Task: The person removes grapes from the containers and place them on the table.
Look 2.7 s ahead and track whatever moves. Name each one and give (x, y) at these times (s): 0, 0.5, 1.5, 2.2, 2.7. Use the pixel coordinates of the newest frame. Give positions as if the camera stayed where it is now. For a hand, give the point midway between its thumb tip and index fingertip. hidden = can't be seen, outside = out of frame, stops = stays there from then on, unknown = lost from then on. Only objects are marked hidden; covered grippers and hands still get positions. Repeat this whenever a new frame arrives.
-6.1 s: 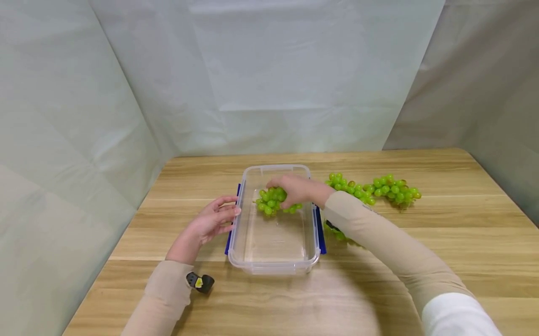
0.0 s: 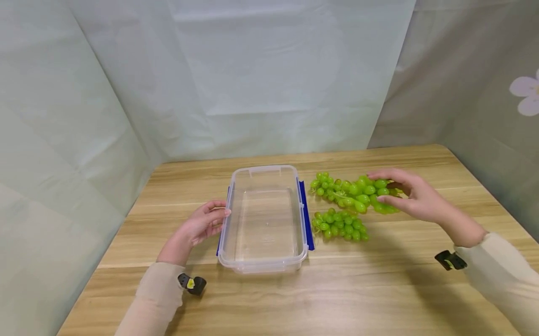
bunch of green grapes: (367, 195) (378, 201) (391, 214) (392, 221) (392, 221)
right hand: (366, 190) (378, 197) (392, 209) (390, 217) (387, 218)

